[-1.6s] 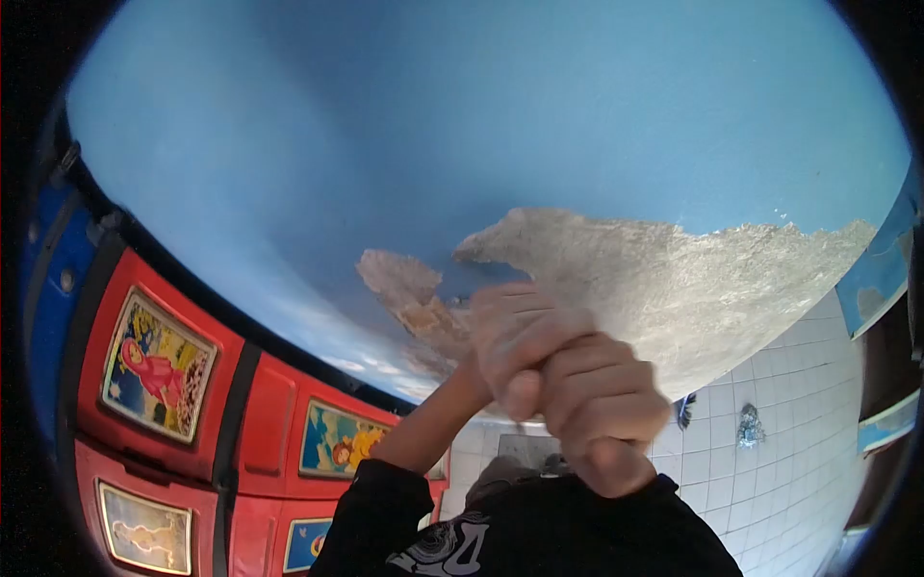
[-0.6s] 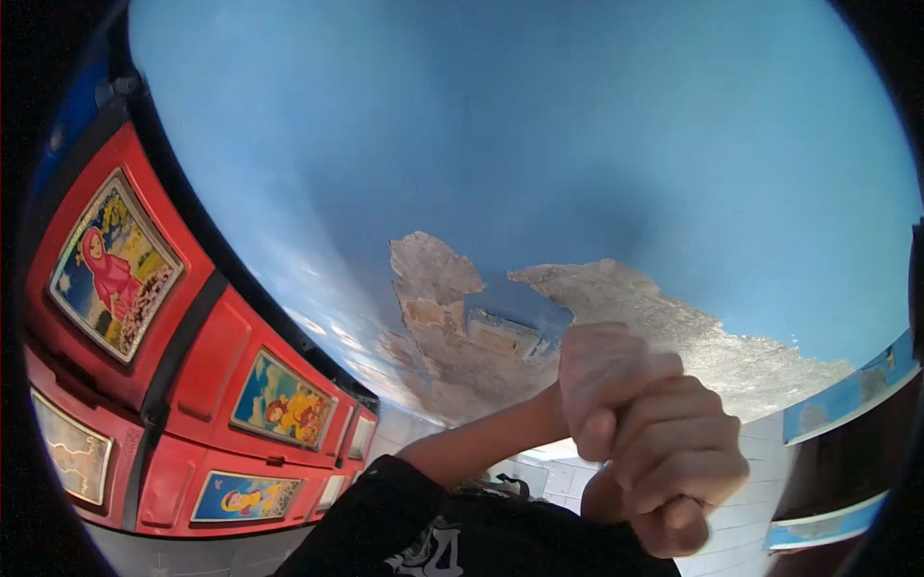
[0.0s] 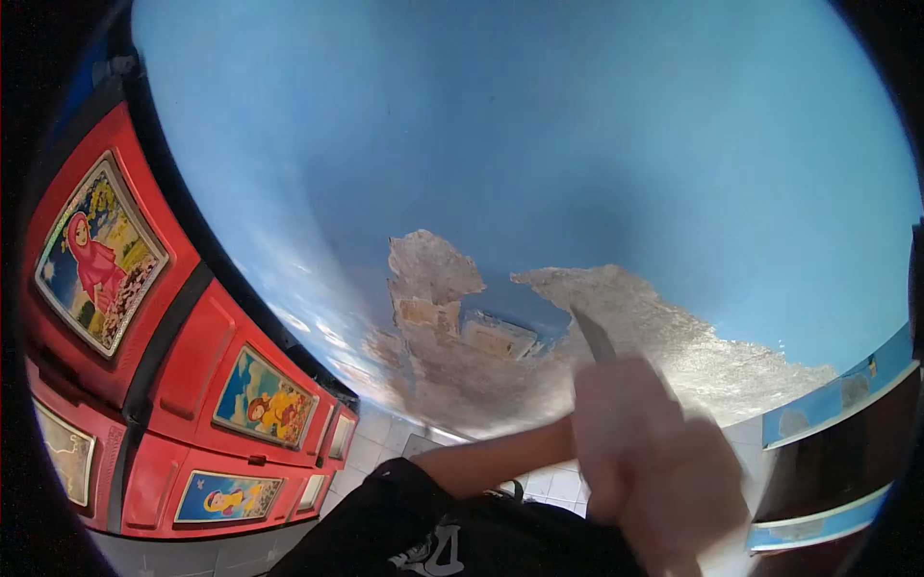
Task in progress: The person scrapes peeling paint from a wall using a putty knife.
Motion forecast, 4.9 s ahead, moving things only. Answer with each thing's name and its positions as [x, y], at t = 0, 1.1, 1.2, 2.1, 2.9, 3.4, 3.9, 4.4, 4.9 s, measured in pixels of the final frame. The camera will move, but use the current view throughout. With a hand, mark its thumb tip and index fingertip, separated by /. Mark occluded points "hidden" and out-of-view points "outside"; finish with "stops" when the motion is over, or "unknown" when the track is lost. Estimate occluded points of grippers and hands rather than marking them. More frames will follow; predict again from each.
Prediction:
putty knife with green and black handle: [598, 343] [555, 335] [574, 357] [544, 337] [503, 323] [523, 346] [501, 320] [543, 329] [522, 331]
left hand: [665, 468]/[667, 429] [650, 463]/[667, 420] [646, 457]/[664, 413] [631, 432]/[658, 384] [588, 411]/[639, 378] [611, 424]/[642, 389] [604, 428]/[639, 379] [627, 427]/[620, 408] [620, 415]/[638, 387]
right hand: [620, 527]/[630, 498] outside/[624, 523] [542, 489]/[596, 500] [604, 527]/[607, 494] [612, 513]/[602, 488] [611, 499]/[594, 484] [623, 507]/[597, 491] [588, 506]/[591, 488] [657, 478]/[620, 486]

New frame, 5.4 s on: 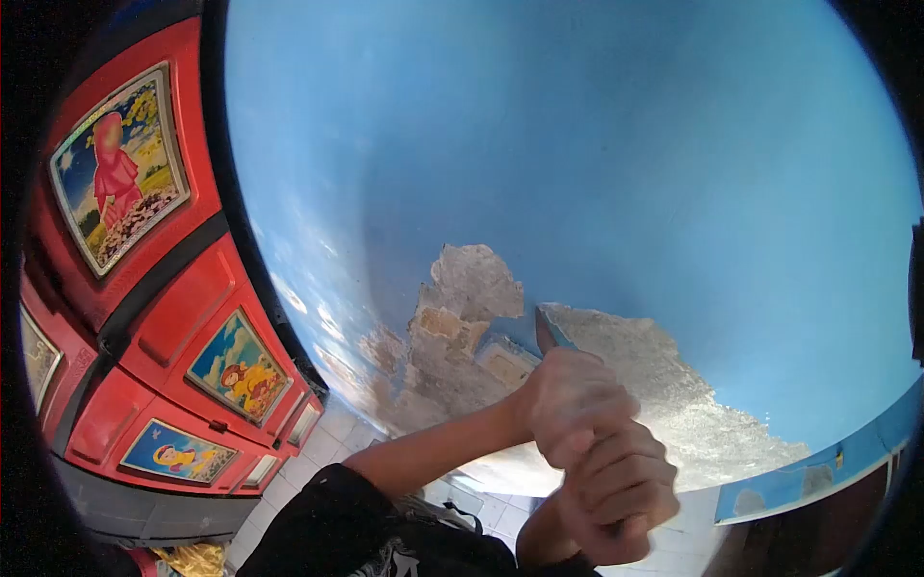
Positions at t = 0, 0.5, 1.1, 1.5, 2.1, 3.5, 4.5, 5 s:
putty knife with green and black handle: [549, 338] [568, 371] [555, 362] [562, 373] [593, 368] [541, 329] [598, 393] [584, 361]
left hand: [621, 442]/[624, 427] [621, 452]/[613, 439] [581, 456]/[586, 431] [591, 476]/[604, 435] [669, 515]/[697, 381] [596, 491]/[584, 463] [650, 514]/[624, 499] [656, 509]/[658, 485]
right hand: [644, 515]/[598, 512] [643, 479]/[608, 487] [610, 470]/[586, 489] [631, 518]/[597, 517] [693, 541]/[608, 514] [616, 464]/[547, 450] [653, 505]/[586, 490] [702, 538]/[632, 524]

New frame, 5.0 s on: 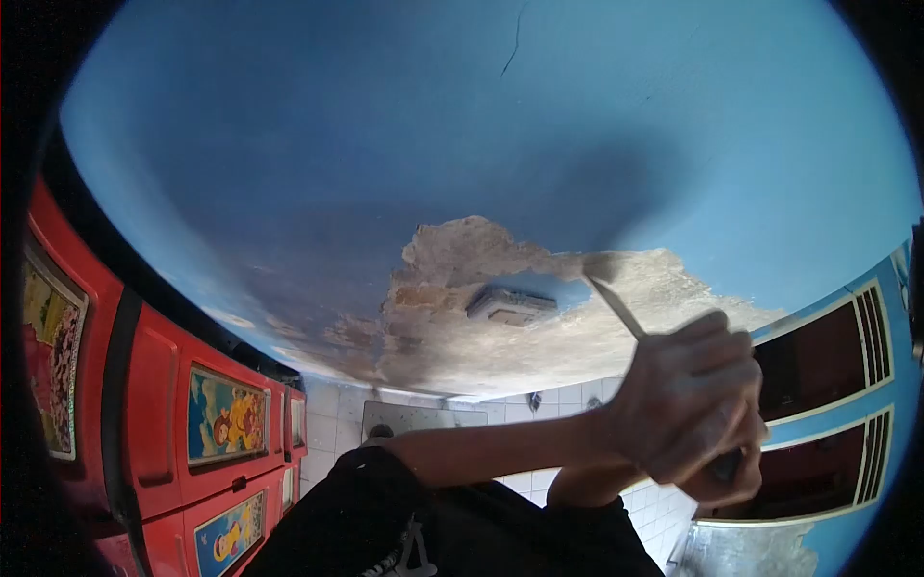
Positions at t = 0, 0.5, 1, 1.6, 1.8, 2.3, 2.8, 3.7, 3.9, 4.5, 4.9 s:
putty knife with green and black handle: [628, 320] [643, 332] [655, 340] [689, 369] [642, 352] [696, 393] [676, 344] [550, 346] [620, 384] [639, 390] [621, 374]
left hand: [739, 447]/[742, 435] [748, 427]/[731, 421] [740, 447]/[719, 444] [675, 418]/[699, 361] [515, 390]/[527, 383] [398, 365]/[411, 381] [376, 370]/[393, 384] [336, 370]/[358, 378] [330, 369]/[352, 376] [328, 374]/[350, 381] [334, 375]/[355, 384]
right hand: [766, 451]/[709, 451] [752, 435]/[702, 436] [751, 434]/[704, 437] [775, 452]/[734, 458] [751, 453]/[711, 457] [753, 497]/[708, 478] [725, 474]/[689, 473] [541, 377]/[564, 414] [592, 371]/[604, 390] [686, 503]/[659, 499] [651, 456]/[631, 474]

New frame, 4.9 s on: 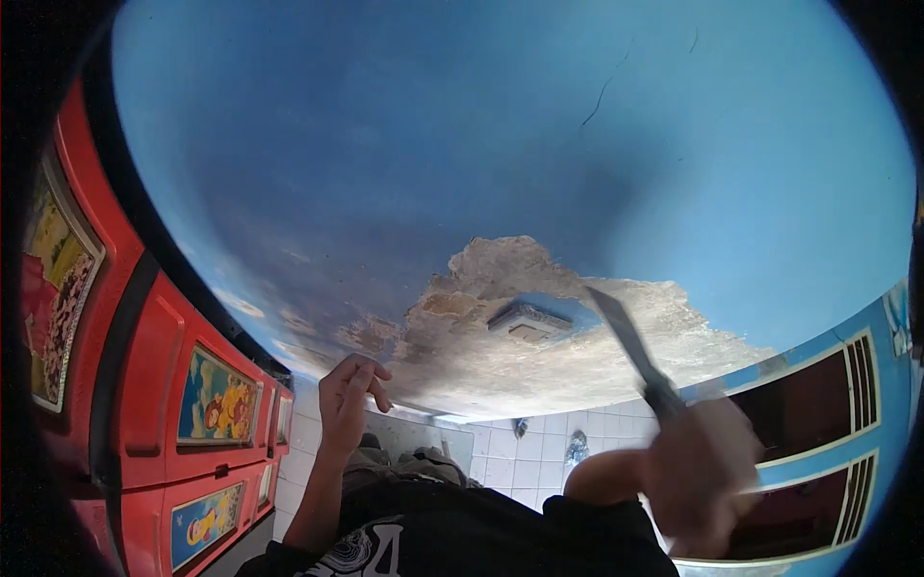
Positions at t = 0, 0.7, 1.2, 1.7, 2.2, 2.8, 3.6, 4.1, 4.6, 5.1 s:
putty knife with green and black handle: [645, 366] [616, 343] [656, 389] [626, 362] [550, 341] [620, 348] [699, 393] [692, 363] [674, 366] [679, 387]
left hand: [363, 366]/[381, 377] [371, 368]/[389, 380] [369, 363]/[388, 375] [371, 363]/[389, 374] [363, 362]/[381, 375] [356, 361]/[376, 372] [389, 355]/[405, 370] [403, 368]/[419, 382] [391, 364]/[406, 380] [413, 365]/[423, 381]
right hand: [671, 427]/[648, 453] [668, 413]/[670, 443] [668, 419]/[657, 437] [660, 412]/[639, 450] [590, 431]/[590, 436] [687, 442]/[658, 453] [730, 464]/[690, 460] [725, 457]/[691, 463] [722, 479]/[688, 465] [709, 445]/[677, 452]

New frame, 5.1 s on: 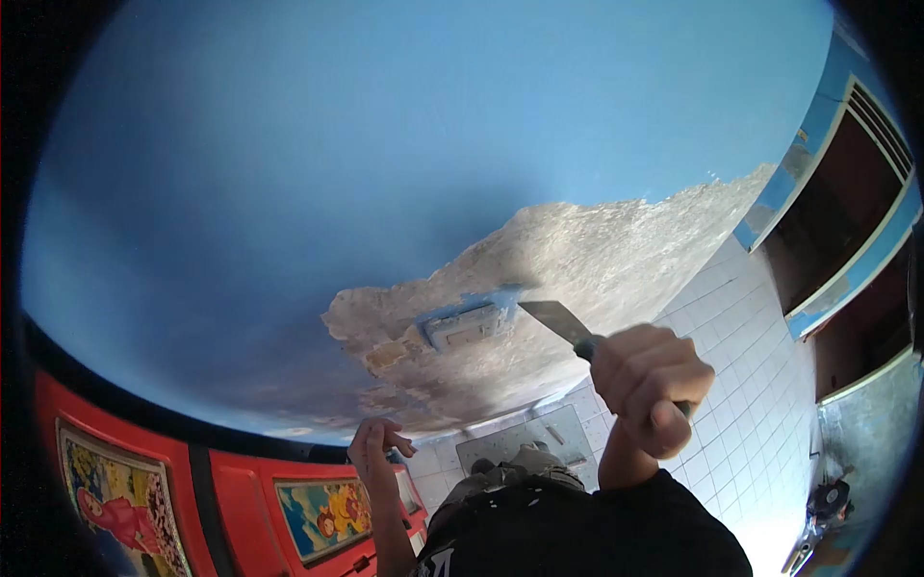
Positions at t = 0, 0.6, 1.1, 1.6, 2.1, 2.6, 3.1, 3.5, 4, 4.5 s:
putty knife with green and black handle: [579, 339] [591, 347] [599, 337] [564, 300] [587, 331] [593, 295] [606, 328] [629, 315] [639, 273] [648, 275]
left hand: [376, 424]/[398, 429] [593, 374]/[600, 361] [609, 362]/[597, 345] [565, 316]/[582, 307] [583, 336]/[596, 327] [594, 324]/[613, 318] [600, 328]/[617, 316] [625, 308]/[641, 306] [645, 299]/[658, 298] [663, 296]/[667, 317]
right hand: [655, 406]/[634, 415] [595, 463]/[600, 455] [610, 391]/[583, 381] [574, 354]/[550, 339] [598, 371]/[577, 352] [601, 350]/[570, 356] [623, 357]/[587, 367] [647, 347]/[609, 339] [654, 329]/[621, 329] [656, 336]/[623, 332]

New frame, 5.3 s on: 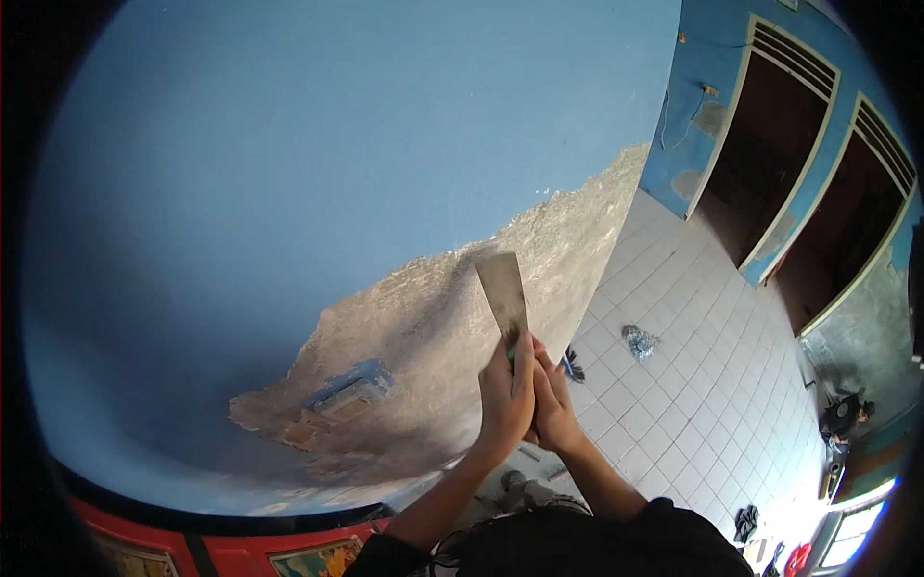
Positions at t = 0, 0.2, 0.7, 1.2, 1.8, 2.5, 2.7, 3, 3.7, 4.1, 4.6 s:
putty knife with green and black handle: [513, 320] [510, 331] [514, 286] [499, 380] [472, 346] [481, 317] [493, 331] [489, 311] [501, 289] [517, 261] [529, 274]
left hand: [524, 343]/[537, 354] [521, 335]/[531, 343] [533, 314]/[542, 324] [506, 387]/[517, 406] [482, 365]/[497, 373] [490, 343]/[510, 357] [504, 347]/[523, 363] [502, 331]/[520, 351] [514, 309]/[529, 331] [527, 292]/[536, 317] [540, 296]/[554, 317]
right hand: [532, 366]/[507, 357] [531, 358]/[514, 333] [539, 341]/[520, 319] [608, 480]/[608, 480] [507, 392]/[468, 407] [508, 379]/[484, 365] [508, 385]/[494, 364] [507, 376]/[489, 347] [517, 357]/[499, 331] [536, 337]/[519, 302] [549, 336]/[518, 314]

